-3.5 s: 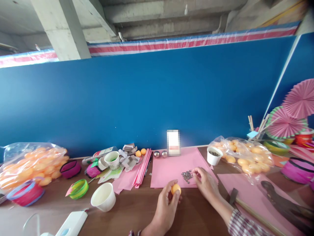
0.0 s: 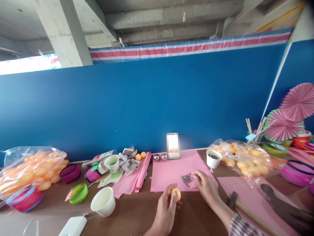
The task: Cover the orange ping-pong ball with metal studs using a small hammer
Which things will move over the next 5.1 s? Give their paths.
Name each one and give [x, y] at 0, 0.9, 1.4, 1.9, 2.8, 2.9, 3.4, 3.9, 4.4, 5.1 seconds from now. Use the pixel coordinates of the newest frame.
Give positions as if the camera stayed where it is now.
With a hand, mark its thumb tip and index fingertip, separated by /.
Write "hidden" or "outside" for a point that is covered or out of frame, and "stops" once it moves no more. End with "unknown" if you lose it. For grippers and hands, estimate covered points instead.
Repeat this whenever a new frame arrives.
orange ping-pong ball: [176, 194] [175, 194] [175, 193] [175, 191] [176, 190] [176, 190] [176, 190] [175, 190] [173, 187] [174, 187]
small metal stud: [192, 175] [191, 175] [191, 176] [184, 183] [180, 187] [180, 187] stops
left hand: [177, 190]/[178, 186] [177, 190]/[178, 186] [179, 193]/[178, 185] [176, 191]/[175, 182] [176, 191]/[174, 181] [175, 191]/[174, 181] [177, 192]/[175, 182] [178, 193]/[174, 182] [176, 191]/[172, 179] [175, 191]/[172, 179]
right hand: [196, 175]/[193, 176] [195, 175]/[193, 176] [194, 176]/[191, 176] [187, 183]/[184, 183] [183, 187]/[181, 188] [183, 187]/[181, 188] [183, 188]/[181, 189] [183, 188]/[181, 190] [181, 188]/[181, 191] [181, 189]/[181, 193]

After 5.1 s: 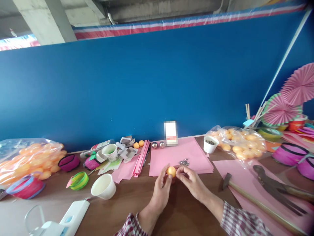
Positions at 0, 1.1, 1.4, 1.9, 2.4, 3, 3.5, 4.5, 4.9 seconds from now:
right hand: [178, 173]/[178, 177] [177, 174]/[178, 177] [177, 175]/[178, 177] [178, 175]/[178, 177] [178, 175]/[178, 177] [178, 175]/[179, 177] [177, 176]/[178, 177] [177, 176]/[179, 178] [176, 177]/[174, 170]

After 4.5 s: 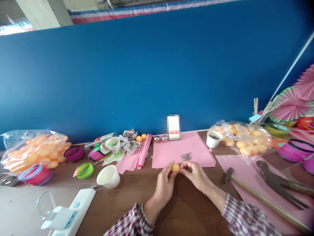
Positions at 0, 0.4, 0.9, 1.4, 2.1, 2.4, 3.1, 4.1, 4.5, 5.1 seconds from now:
small metal stud: [179, 169] [176, 168] [175, 168] [176, 168] [177, 167] [176, 164] hidden [175, 163] stops
right hand: [180, 169]/[181, 171] [178, 170]/[176, 163] [178, 173]/[175, 165] [180, 172]/[177, 165] [181, 171]/[177, 163] [182, 172]/[177, 162] [178, 172]/[176, 165] [197, 156]/[192, 155] [194, 157]/[191, 158] [194, 156]/[193, 157]

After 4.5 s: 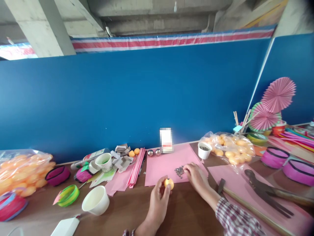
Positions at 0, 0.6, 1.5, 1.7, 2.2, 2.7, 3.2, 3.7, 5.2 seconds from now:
small metal stud: hidden [185, 168] [184, 168] [186, 167] [172, 179] [172, 181] [171, 182] [171, 182] [173, 185]
left hand: [169, 184]/[168, 176] [169, 184]/[167, 175] [171, 185]/[167, 176] [170, 185]/[166, 174] [172, 186]/[167, 175] [172, 188]/[169, 176] [172, 187]/[169, 176] [172, 187]/[169, 176] [172, 190]/[172, 180]
right hand: [187, 170]/[184, 172] [187, 169]/[186, 170] [188, 168]/[186, 169] [188, 167]/[187, 167] [174, 181]/[173, 183] [173, 183]/[174, 187] [173, 183]/[174, 187] [172, 183]/[174, 187] [174, 186]/[175, 187]

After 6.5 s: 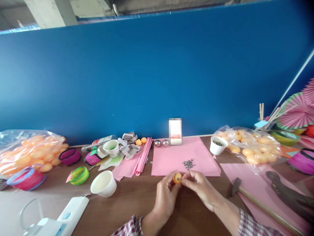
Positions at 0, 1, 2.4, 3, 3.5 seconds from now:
left hand: [182, 183]/[183, 174] [181, 181]/[177, 168] [176, 176]/[177, 175] [178, 177]/[177, 173] [179, 178]/[176, 174]
right hand: [183, 180]/[184, 181] [182, 177]/[184, 178] [179, 183]/[178, 171] [179, 184]/[177, 173] [199, 163]/[195, 161]

